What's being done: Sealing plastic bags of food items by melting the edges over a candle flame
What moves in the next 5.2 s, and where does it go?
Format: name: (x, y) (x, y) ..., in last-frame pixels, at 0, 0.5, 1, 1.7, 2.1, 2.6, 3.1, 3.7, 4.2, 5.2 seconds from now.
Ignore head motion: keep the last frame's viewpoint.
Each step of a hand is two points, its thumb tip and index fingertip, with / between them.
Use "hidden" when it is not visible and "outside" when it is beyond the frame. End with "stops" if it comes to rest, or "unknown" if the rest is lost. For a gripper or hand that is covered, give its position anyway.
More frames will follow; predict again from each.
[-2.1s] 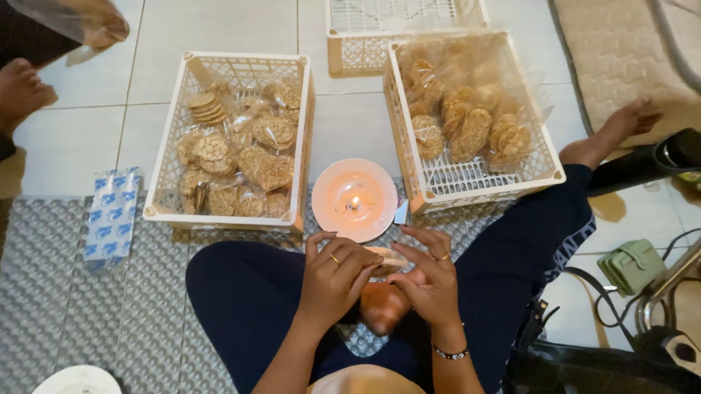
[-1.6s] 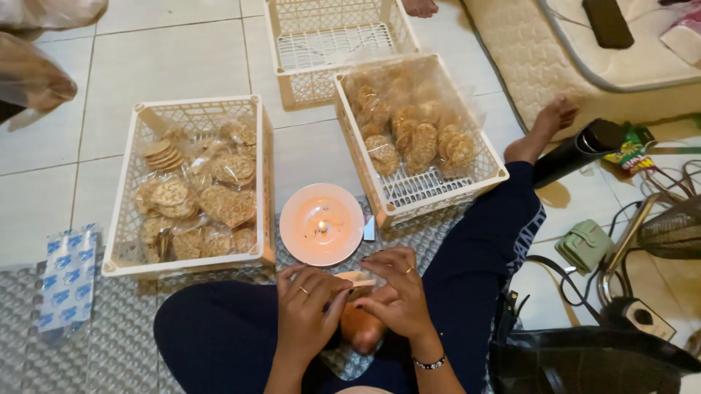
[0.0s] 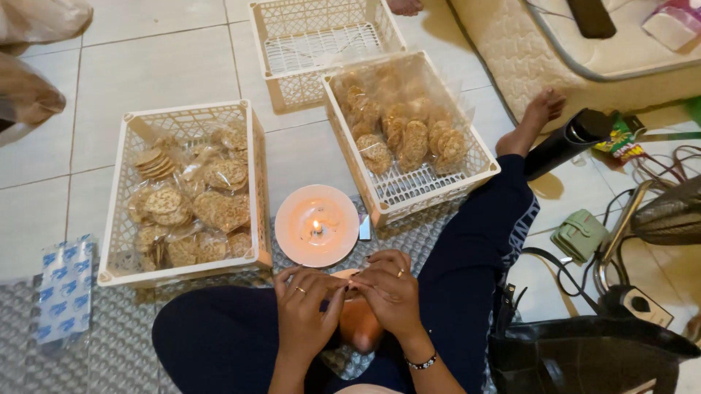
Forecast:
small clear bag of round crackers: (347, 282) (342, 277) (345, 272) (338, 263) (330, 260) (327, 259) (325, 260) (329, 257) (334, 255) (332, 260)
left hand: (341, 284)/(341, 288) (337, 275)/(338, 275) (330, 255)/(329, 254) (316, 242)/(316, 245) (306, 241)/(307, 245) (301, 242)/(304, 244) (298, 242)/(300, 244) (303, 236)/(303, 240) (309, 232)/(309, 237) (300, 245)/(304, 244)
right hand: (350, 281)/(351, 280) (351, 266)/(348, 271) (355, 236)/(355, 238) (338, 233)/(338, 229) (336, 226)/(339, 216) (333, 224)/(337, 214) (331, 226)/(337, 216) (334, 222)/(344, 213) (343, 221)/(355, 212) (339, 224)/(351, 215)

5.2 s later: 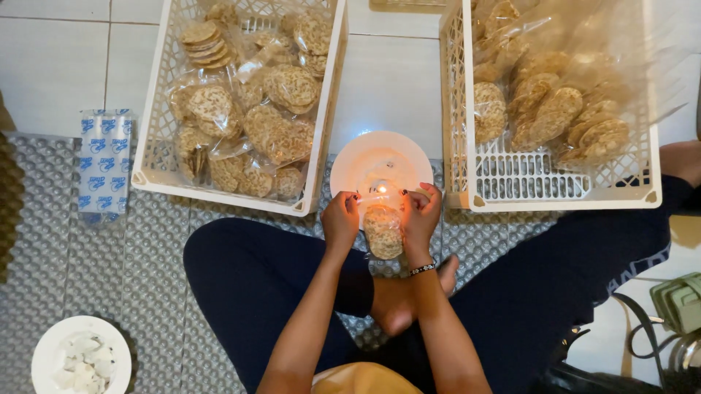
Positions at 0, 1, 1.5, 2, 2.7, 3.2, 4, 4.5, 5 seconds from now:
small clear bag of round crackers: (383, 229) (380, 245) (413, 342) outside (402, 388) (403, 385) (417, 385) (445, 364) (421, 288)
left hand: (353, 198)/(357, 198) (350, 235)/(354, 237) outside/(366, 349) outside outside outside outside (433, 363)/(433, 367) (409, 297)/(411, 294)
right hand: (406, 191)/(423, 185) (417, 232)/(421, 232) (468, 323)/(478, 333) (474, 385)/(480, 386) (463, 374)/(468, 377) (459, 371)/(464, 374) (441, 359)/(443, 367) (478, 340)/(478, 338) (638, 313)/(639, 315)

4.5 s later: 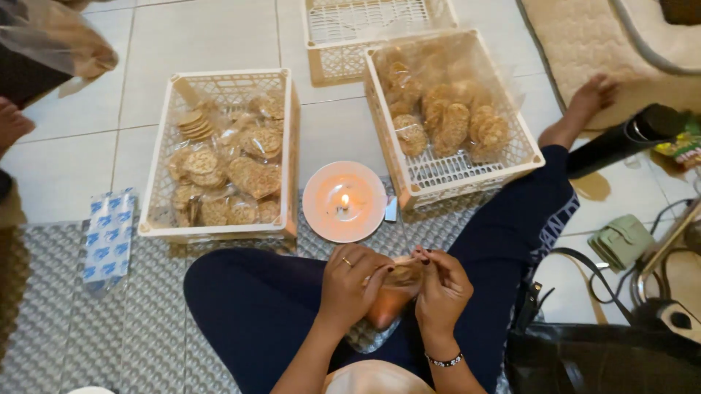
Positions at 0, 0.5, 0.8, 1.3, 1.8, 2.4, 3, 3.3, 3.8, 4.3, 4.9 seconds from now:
small clear bag of round crackers: (402, 274) (379, 237) (407, 244) (398, 247) (379, 239) (349, 254) (366, 257) (363, 249) (359, 242) (360, 243) (356, 239)
green wallet: (621, 242) (621, 242) (624, 228) (618, 220) hidden hidden hidden hidden hidden hidden hidden
left hand: (387, 263)/(387, 265) (371, 246)/(372, 243) (390, 238)/(390, 236) (385, 238)/(386, 238) (367, 237)/(368, 236) (341, 245)/(344, 241) (354, 238)/(354, 235) (347, 225)/(348, 227) (340, 220)/(340, 218) (337, 221)/(336, 220) (334, 215)/(334, 214)
right hand: (426, 257)/(425, 255) (580, 252)/(581, 254) (612, 237)/(614, 242) (620, 229)/(639, 228) outside (352, 247)/(345, 241) (380, 227)/(375, 227) (376, 218)/(373, 217) (371, 212)/(370, 211) (371, 213)/(367, 212) (370, 208)/(367, 206)

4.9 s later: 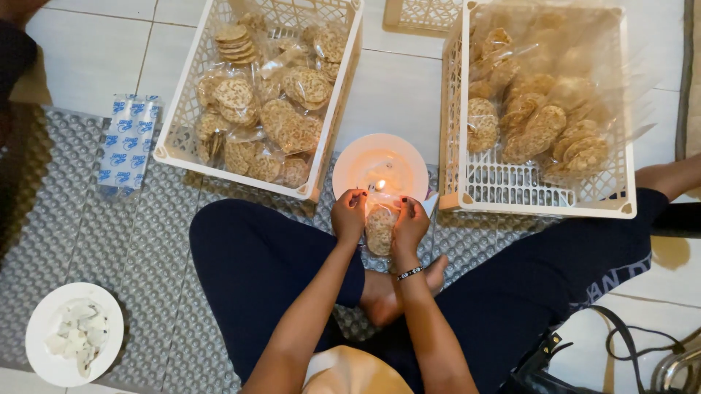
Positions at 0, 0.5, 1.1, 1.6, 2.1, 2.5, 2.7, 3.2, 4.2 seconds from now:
right hand: (406, 199)/(404, 197) (406, 196)/(403, 193) (411, 198)/(409, 195) (414, 200)/(413, 197) (417, 204)/(414, 200) (417, 204)/(414, 201) (416, 202)/(414, 199) (412, 197)/(410, 195) (416, 210)/(414, 207)

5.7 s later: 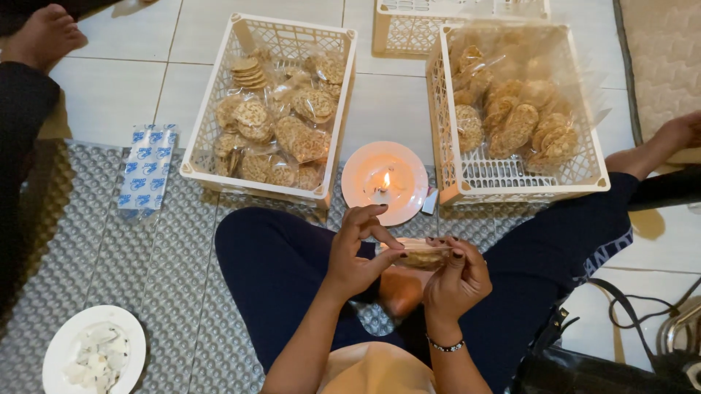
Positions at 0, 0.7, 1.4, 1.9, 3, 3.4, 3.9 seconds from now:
small clear bag of round crackers: (418, 254) (424, 253) (428, 247) (440, 247) (437, 244) (426, 247) (414, 247)
left hand: (406, 251)/(386, 210) (409, 253)/(383, 202) (417, 241)/(418, 225) (436, 243)/(420, 241) (430, 231)/(435, 219) (410, 230)/(399, 231) (396, 229)/(399, 209)
right hand: (460, 250)/(451, 245) (463, 245)/(454, 241) (464, 241)/(458, 236) (472, 240)/(464, 235) (470, 230)/(465, 225) (451, 223)/(447, 219) (440, 216)/(438, 211)

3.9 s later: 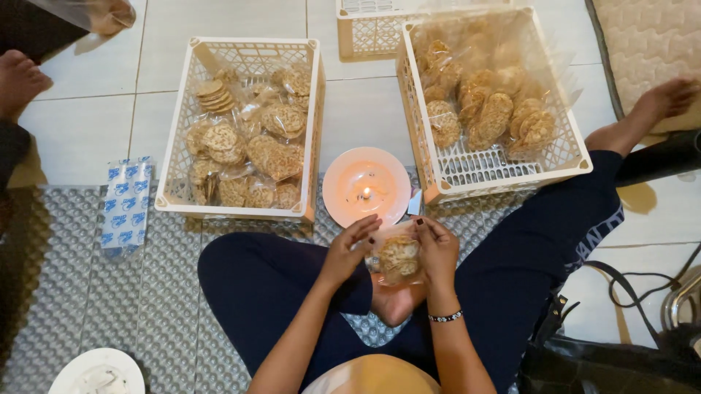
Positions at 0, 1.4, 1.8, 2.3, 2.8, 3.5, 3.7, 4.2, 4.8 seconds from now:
small clear bag of round crackers: (396, 255) (377, 231) (376, 229) (375, 229) (375, 231) (378, 245) (378, 251) (383, 247) (399, 248)
left hand: (375, 240)/(377, 218) (355, 202)/(343, 195) (356, 202)/(345, 194) (355, 201)/(344, 193) (355, 204)/(348, 198) (363, 227)/(360, 224) (358, 231)/(353, 226) (360, 237)/(356, 235) (379, 251)/(366, 222)
right hand: (420, 220)/(417, 215) (396, 197)/(393, 194) (396, 196)/(394, 194) (396, 196)/(394, 193) (394, 199)/(392, 195) (402, 218)/(397, 213) (399, 220)/(394, 214) (409, 223)/(402, 217) (430, 225)/(426, 218)

